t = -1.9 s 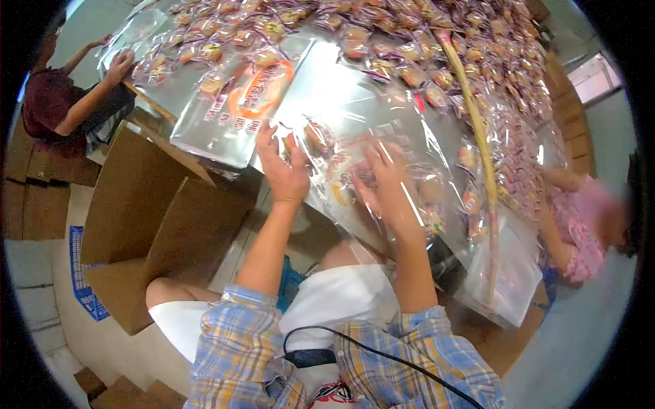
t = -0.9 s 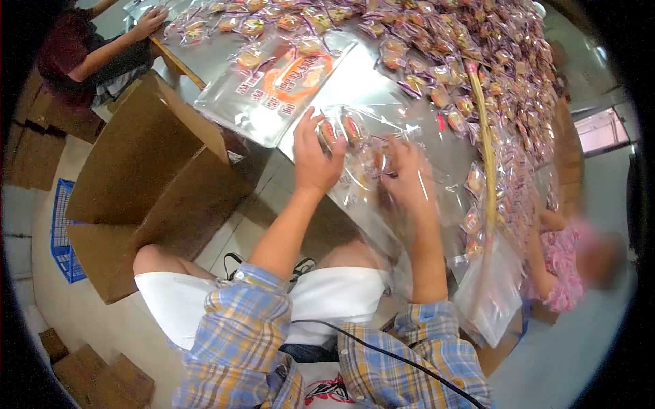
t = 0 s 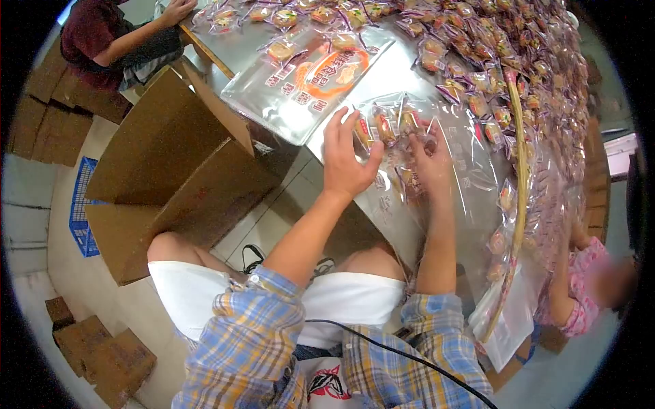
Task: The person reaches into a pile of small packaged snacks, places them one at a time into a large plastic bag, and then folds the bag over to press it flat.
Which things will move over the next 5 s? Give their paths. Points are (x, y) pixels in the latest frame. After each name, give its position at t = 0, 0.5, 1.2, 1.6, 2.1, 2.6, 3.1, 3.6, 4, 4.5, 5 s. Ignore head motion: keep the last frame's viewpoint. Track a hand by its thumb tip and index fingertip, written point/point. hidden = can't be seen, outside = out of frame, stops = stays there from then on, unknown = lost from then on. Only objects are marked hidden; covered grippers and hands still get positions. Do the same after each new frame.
small purple-edged wrapped cake: (409, 123) (417, 136) (419, 131) (409, 123) (409, 122) (399, 121) (410, 125) stops
small purple-edged wrapped cake: (411, 178) (411, 178) (411, 178) (411, 178) (411, 178) (411, 178) (423, 178) (443, 138) (446, 133) (444, 131) (449, 129)
left hand: (379, 143)/(355, 113) (380, 144)/(358, 112) (380, 144)/(358, 111) (379, 145)/(357, 112) (379, 145)/(357, 113) (361, 137)/(344, 118) (364, 138)/(346, 113) (367, 137)/(352, 112) (367, 140)/(354, 113) stops
right hand: (411, 136)/(421, 121) (431, 139)/(430, 130) (411, 144)/(431, 115) (412, 140)/(430, 123) (392, 153)/(407, 126) (401, 143)/(412, 122) (426, 164)/(419, 127) (437, 139)/(454, 124) (426, 141)/(456, 117) (426, 143)/(443, 121) (415, 149)/(424, 127)

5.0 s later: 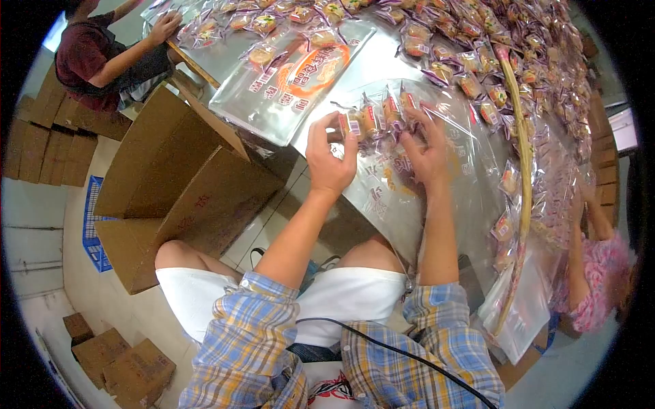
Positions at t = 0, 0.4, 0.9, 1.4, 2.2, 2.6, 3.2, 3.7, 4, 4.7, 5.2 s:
small purple-edged wrapped cake: (350, 125) (351, 126) (347, 124) (341, 126) (341, 130) (342, 128) (337, 129) (337, 133) (339, 128) (336, 127) (349, 131)
small purple-edged wrapped cake: (409, 106) (412, 110) (410, 114) (403, 110) (399, 107) (400, 109) (400, 108) (399, 107) (401, 107) (396, 108) (407, 110)
left hand: (351, 135)/(337, 113) (350, 133)/(334, 111) (350, 134)/(335, 111) (348, 131)/(323, 107) (350, 133)/(327, 106) (348, 135)/(327, 107) (340, 133)/(320, 107) (341, 133)/(323, 107) (343, 133)/(326, 107) (355, 163)/(339, 139) (343, 144)/(327, 119)
right hand: (403, 136)/(409, 113) (393, 145)/(415, 105) (359, 148)/(384, 118) (359, 147)/(378, 142) (355, 155)/(356, 133) (355, 150)/(364, 130) (375, 143)/(370, 122) (361, 157)/(361, 132) (353, 152)/(360, 123) (358, 144)/(365, 130) (397, 142)/(396, 107)

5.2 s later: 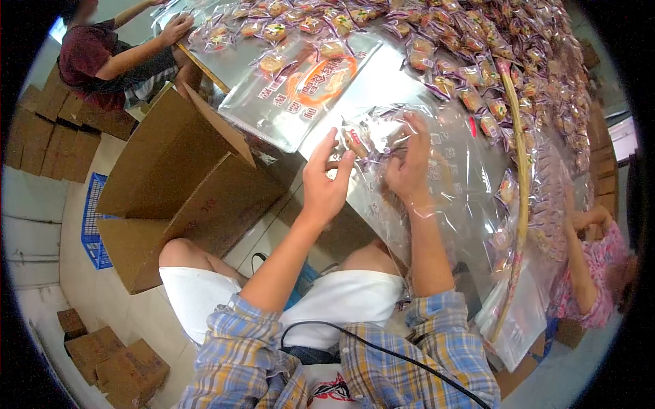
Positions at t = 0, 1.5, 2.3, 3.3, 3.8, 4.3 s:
large clear printed plastic bag: (420, 184) (418, 184) (421, 184) (424, 186) (403, 192) (404, 185)
small purple-edged wrapped cake: (355, 141) (364, 140) (368, 139) (368, 141) (345, 124) (346, 117)
small purple-edged wrapped cake: (377, 134) (380, 132) (387, 132) (385, 132) (367, 130) (368, 117)
small purple-edged wrapped cake: (395, 129) (396, 125) (404, 126) (403, 121) (391, 126) (390, 115)
left hand: (349, 154)/(335, 129) (362, 154)/(351, 131) (368, 157)/(355, 131) (379, 162)/(354, 130) (344, 139)/(335, 103) (361, 151)/(331, 100)
right hand: (401, 153)/(400, 120) (409, 147)/(412, 124) (419, 146)/(423, 116) (406, 133)/(417, 126) (385, 153)/(418, 128) (364, 135)/(414, 112)

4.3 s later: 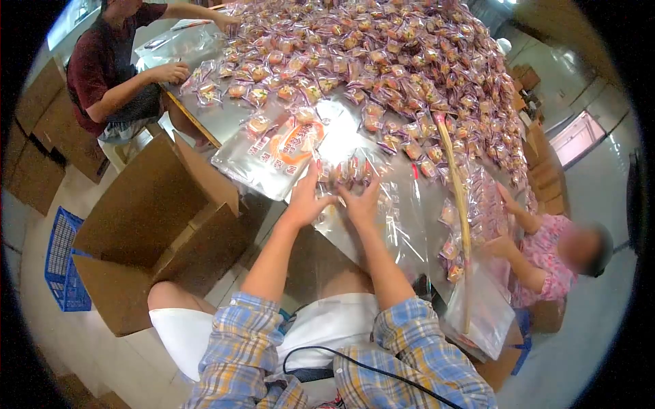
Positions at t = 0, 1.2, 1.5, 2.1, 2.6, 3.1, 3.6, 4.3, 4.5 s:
large clear printed plastic bag: (368, 220) (371, 215) (369, 216) (374, 210) (371, 213) (369, 214) (367, 214) (361, 207) (363, 206)
small purple-edged wrapped cake: (354, 169) (355, 163) (355, 163) (357, 162) (358, 165) (360, 163) (359, 161) (401, 200) (401, 200)
left hand: (335, 197)/(310, 159) (327, 199)/(313, 162) (327, 200)/(312, 163) (320, 199)/(313, 163) (317, 198)/(312, 165) (319, 200)/(316, 168) (322, 194)/(305, 158) (303, 155)/(299, 146) (315, 156)/(302, 145)
right hand: (336, 185)/(371, 166) (362, 182)/(382, 173) (349, 199)/(356, 182) (328, 190)/(331, 173) (323, 176)/(333, 161) (326, 179)/(332, 162) (320, 181)/(320, 160) (324, 172)/(327, 165) (322, 173)/(326, 165)

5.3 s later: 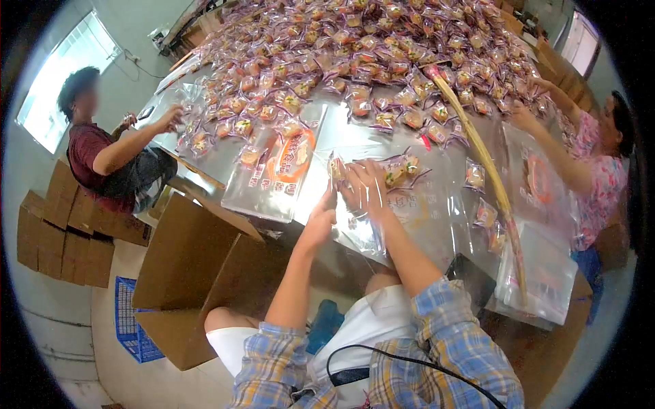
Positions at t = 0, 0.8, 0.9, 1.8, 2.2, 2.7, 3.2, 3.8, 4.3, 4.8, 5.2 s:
large clear printed plastic bag: (397, 215) (389, 212) (384, 225) (374, 235) (382, 228) (384, 222) (379, 223) (370, 224) (372, 222) (370, 226) (368, 228)
small purple-edged wrapped cake: (337, 169) (337, 172) (344, 176) (344, 176) (346, 176) (339, 176) (327, 177) (319, 179) (316, 182) (315, 180) (311, 180)
small purple-edged wrapped cake: hidden hidden hidden hidden (378, 190) (364, 178) (344, 176) (338, 180) (333, 180) (328, 181) (323, 183)
small purple-edged wrapped cake: (392, 176) (392, 176) (392, 176) (392, 176) (392, 176) (392, 176) (392, 176) (392, 176) (392, 176) (388, 210) (368, 216)
left hand: (333, 218)/(334, 185) (369, 315)/(331, 275) (349, 315)/(324, 277) (372, 257)/(364, 235) (356, 195)/(339, 177) (344, 187)/(332, 188) (341, 189)/(328, 191) (321, 185)/(315, 194) (343, 190)/(328, 185) (337, 188)/(329, 194) (332, 189)/(324, 194)
right hand: (343, 183)/(341, 163) (355, 195)/(348, 166) (360, 202)/(358, 176) (364, 206)/(367, 184) (372, 202)/(372, 180) (366, 193)/(370, 173) (342, 195)/(358, 176) (342, 198)/(355, 180) (348, 197)/(345, 184) (374, 214)/(383, 193) (362, 210)/(375, 196)

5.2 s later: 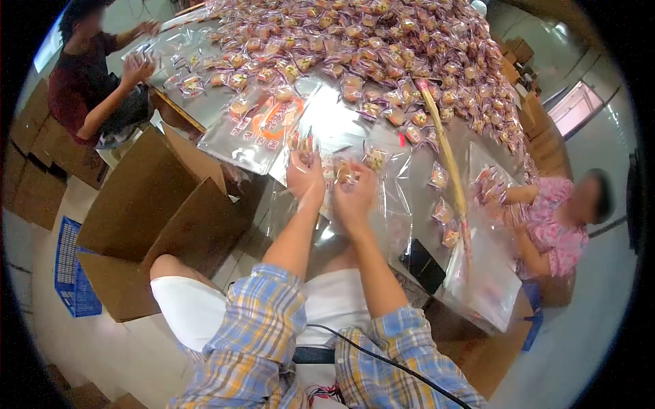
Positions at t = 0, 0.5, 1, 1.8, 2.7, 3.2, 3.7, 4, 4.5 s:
small purple-edged wrapped cake: (348, 178) (327, 146) (318, 155) (320, 147) stops
small purple-edged wrapped cake: (375, 157) (375, 157) (371, 158) (339, 151) stops
left hand: (315, 151)/(306, 155) (316, 155)/(307, 160) (325, 162)/(314, 157) (326, 171)/(323, 168) (330, 164)/(323, 178) (326, 161)/(320, 175) (329, 164)/(322, 175) (329, 168)/(325, 177) (328, 174)/(325, 179)
right hand: (340, 175)/(355, 165) (323, 164)/(336, 149) (339, 164)/(350, 144) (336, 162)/(350, 156) (333, 170)/(353, 152) (333, 165)/(347, 152) (336, 186)/(356, 164) (345, 290)/(343, 285) (385, 133)/(412, 113)

